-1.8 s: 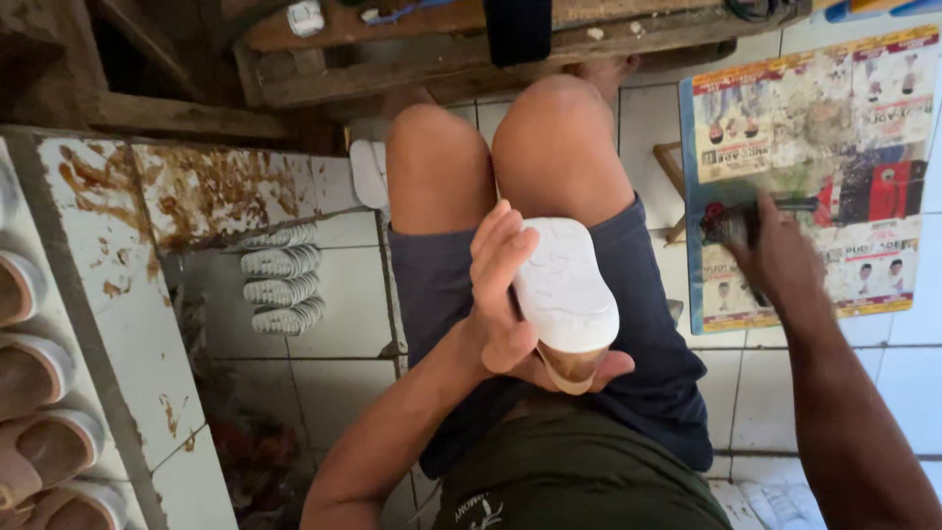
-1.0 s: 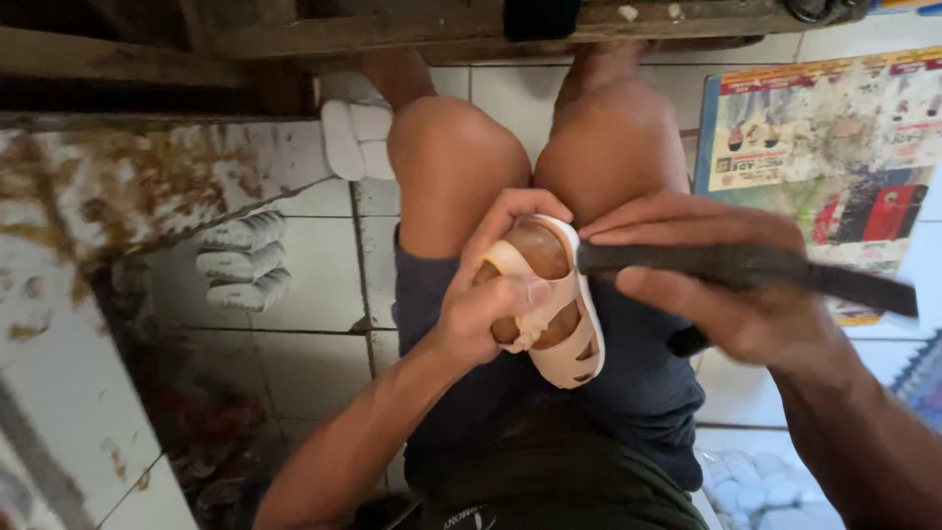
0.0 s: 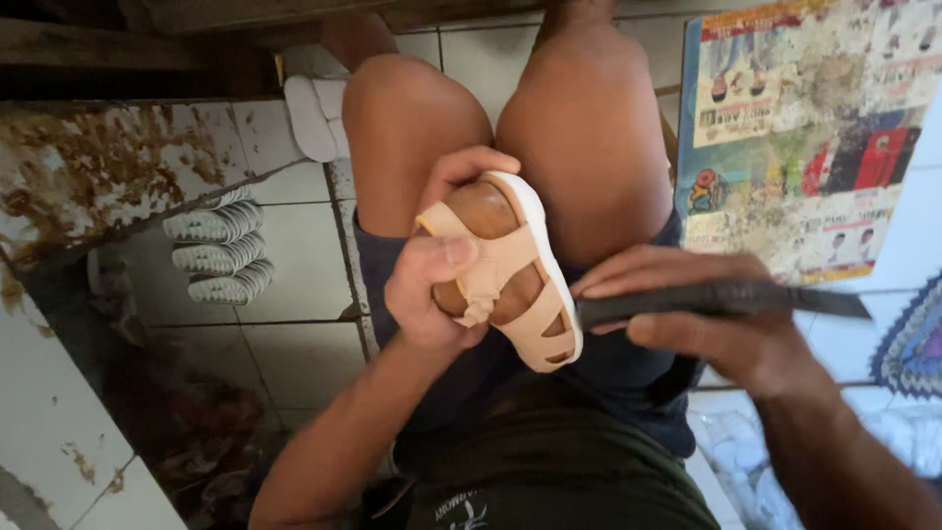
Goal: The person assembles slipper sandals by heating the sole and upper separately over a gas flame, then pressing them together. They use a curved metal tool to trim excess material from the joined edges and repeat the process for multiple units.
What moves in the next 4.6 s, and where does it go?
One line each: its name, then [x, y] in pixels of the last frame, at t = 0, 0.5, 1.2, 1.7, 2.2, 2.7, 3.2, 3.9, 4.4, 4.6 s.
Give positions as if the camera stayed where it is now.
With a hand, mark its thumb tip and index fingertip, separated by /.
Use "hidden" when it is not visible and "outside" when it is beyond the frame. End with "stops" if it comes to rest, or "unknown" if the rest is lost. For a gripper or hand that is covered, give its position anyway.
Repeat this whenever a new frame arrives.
beige sandal with white sole: [505, 271] [505, 261] [578, 415] [561, 313] [549, 316] [541, 307] [531, 282] [521, 267] [511, 264] [517, 271]
curved black metal tool: [718, 299] [737, 361] [772, 317] [796, 222] [792, 253] [765, 300] [739, 347] [719, 373] [734, 315] [745, 306]
left hand: [454, 252]/[503, 164] [440, 238]/[487, 164] [564, 440]/[582, 375] [590, 360]/[560, 285] [565, 321]/[561, 264] [525, 269]/[544, 231] [517, 239]/[541, 217] [500, 231]/[527, 205] [506, 248]/[519, 213] [513, 252]/[531, 216]
right hand: [628, 324]/[599, 292] [650, 360]/[623, 315] [719, 330]/[654, 298] [678, 298]/[632, 267] [666, 289]/[628, 257] [648, 306]/[630, 270] [635, 326]/[619, 283] [630, 338]/[615, 296] [617, 318]/[601, 282] [625, 311]/[608, 270]

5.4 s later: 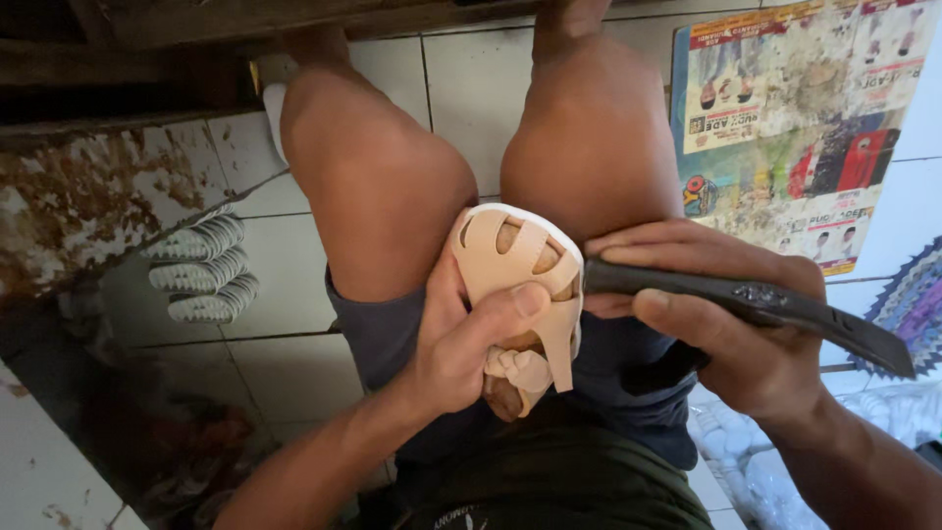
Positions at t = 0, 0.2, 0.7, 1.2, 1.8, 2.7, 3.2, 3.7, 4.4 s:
beige sandal with white sole: [523, 302] [527, 304] [540, 295] [550, 300] [570, 300] [420, 292] [449, 344] [470, 363] [401, 320]
curved black metal tool: [751, 297] [768, 293] [786, 282] [794, 243] [796, 232] [872, 294] outside outside outside
left hand: [528, 288]/[530, 237] [541, 298]/[536, 245] [563, 323]/[554, 271] [593, 330]/[575, 272] [604, 346]/[577, 278] [389, 447]/[171, 90] [572, 405]/[157, 180] [611, 521]/[325, 175] [624, 393]/[669, 307]
right hand: [656, 299]/[624, 262] [642, 302]/[612, 260] [661, 307]/[629, 265] [665, 308]/[629, 278] [676, 307]/[634, 276] [819, 317]/[726, 240] [844, 504]/[816, 361] outside/[846, 427] outside

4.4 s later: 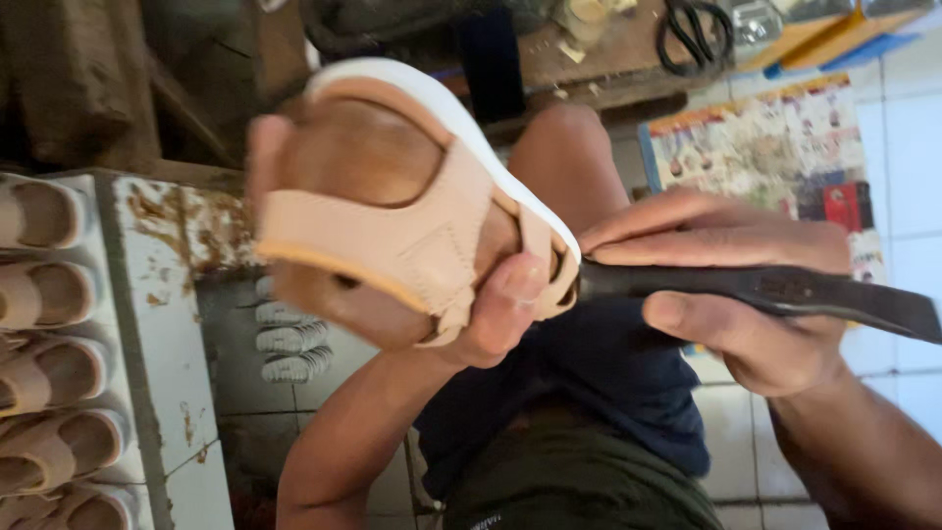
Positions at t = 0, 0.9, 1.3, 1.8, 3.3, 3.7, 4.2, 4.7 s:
beige sandal with white sole: [412, 206] [503, 253] [502, 250] [500, 253] [530, 254] [561, 242] [573, 231] [564, 314]
curved black metal tool: [773, 290] [678, 267] [667, 250] [657, 238] [739, 181] [709, 221] [721, 221] [721, 221]
left hand: [543, 261]/[564, 211] [465, 239]/[486, 196] [470, 237]/[499, 199] [480, 244]/[503, 205] [567, 316]/[522, 203] [612, 308]/[562, 191] [622, 301]/[578, 157] [606, 371]/[593, 259]
right hand: [632, 298]/[607, 233] [603, 288]/[584, 270] [585, 272]/[566, 254] [568, 260]/[551, 243] [696, 187]/[692, 155] [691, 224]/[709, 182] [573, 289]/[598, 200] [573, 384]/[558, 233]

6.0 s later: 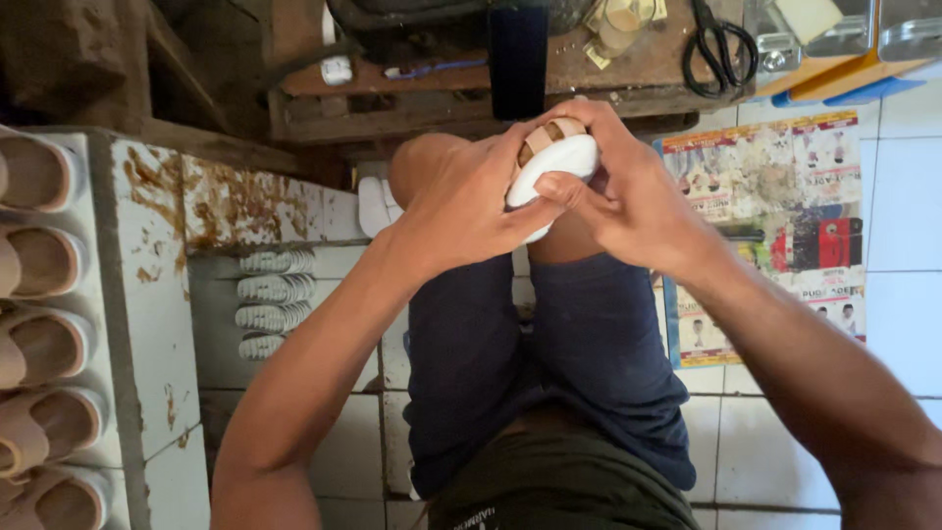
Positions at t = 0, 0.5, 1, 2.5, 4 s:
beige sandal with white sole: [551, 174] [568, 211] [591, 263] [821, 263] [639, 167]
left hand: [561, 202]/[540, 130] [557, 223]/[551, 96] [611, 287]/[577, 195] [675, 287]/[678, 252] [625, 196]/[660, 133]
right hand: [548, 176]/[555, 119] [625, 241]/[577, 173] [590, 290]/[656, 265] [831, 279]/[901, 281] [764, 234]/[701, 153]

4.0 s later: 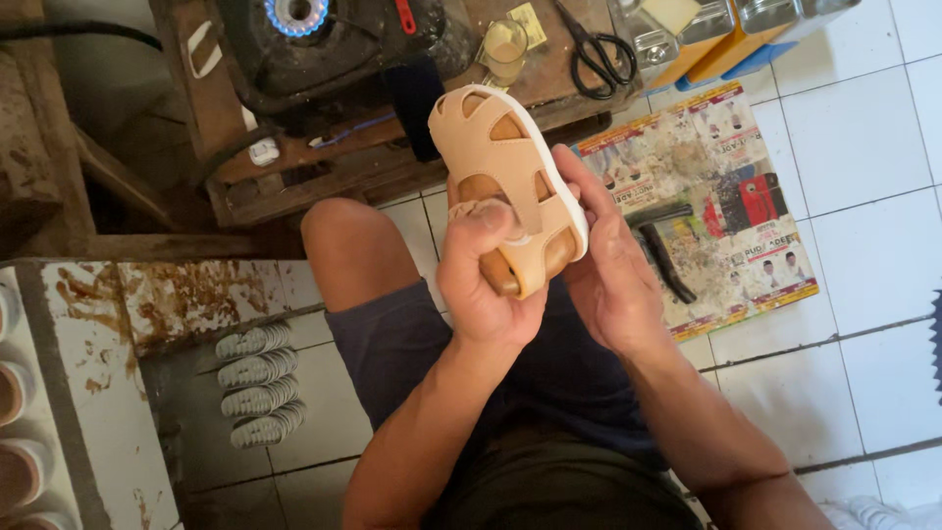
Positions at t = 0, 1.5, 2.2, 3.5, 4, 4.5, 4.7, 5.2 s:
beige sandal with white sole: [508, 184] outside outside hidden hidden hidden hidden hidden
beige sandal upper on last: hidden hidden outside [450, 55] [448, 53] [444, 34] [435, 39] [460, 24]
white rubber sole: hidden hidden hidden [323, 248] [322, 254] [222, 233] [162, 51] outside
left hand: [489, 213]/[517, 151] outside outside [347, 254]/[329, 252] [352, 253]/[334, 257] [235, 246]/[213, 224] [200, 81]/[157, 35] outside
right hand: [614, 218]/[562, 159] [463, 179]/[447, 166] [482, 175]/[465, 159] outside/[426, 25] outside/[415, 9] outside outside outside

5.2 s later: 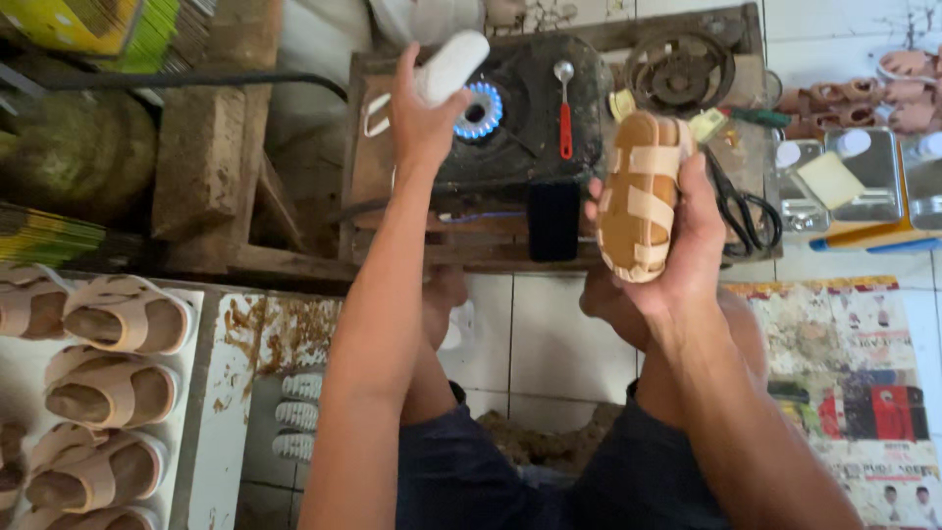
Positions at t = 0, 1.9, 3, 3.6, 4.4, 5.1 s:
beige sandal upper on last: [642, 194] [435, 55] hidden [621, 336] [544, 398] [524, 481]
white rubber sole: [450, 68] [360, 66] [379, 106] [475, 316] [496, 390] [485, 432]
left hand: [467, 84]/[409, 25] [378, 107]/[364, 72] [303, 97]/[352, 56] [405, 278]/[458, 240] [472, 381]/[498, 325] [452, 462]/[489, 403]
right hand: [705, 159]/[645, 140] [413, 42]/[428, 22] unknown

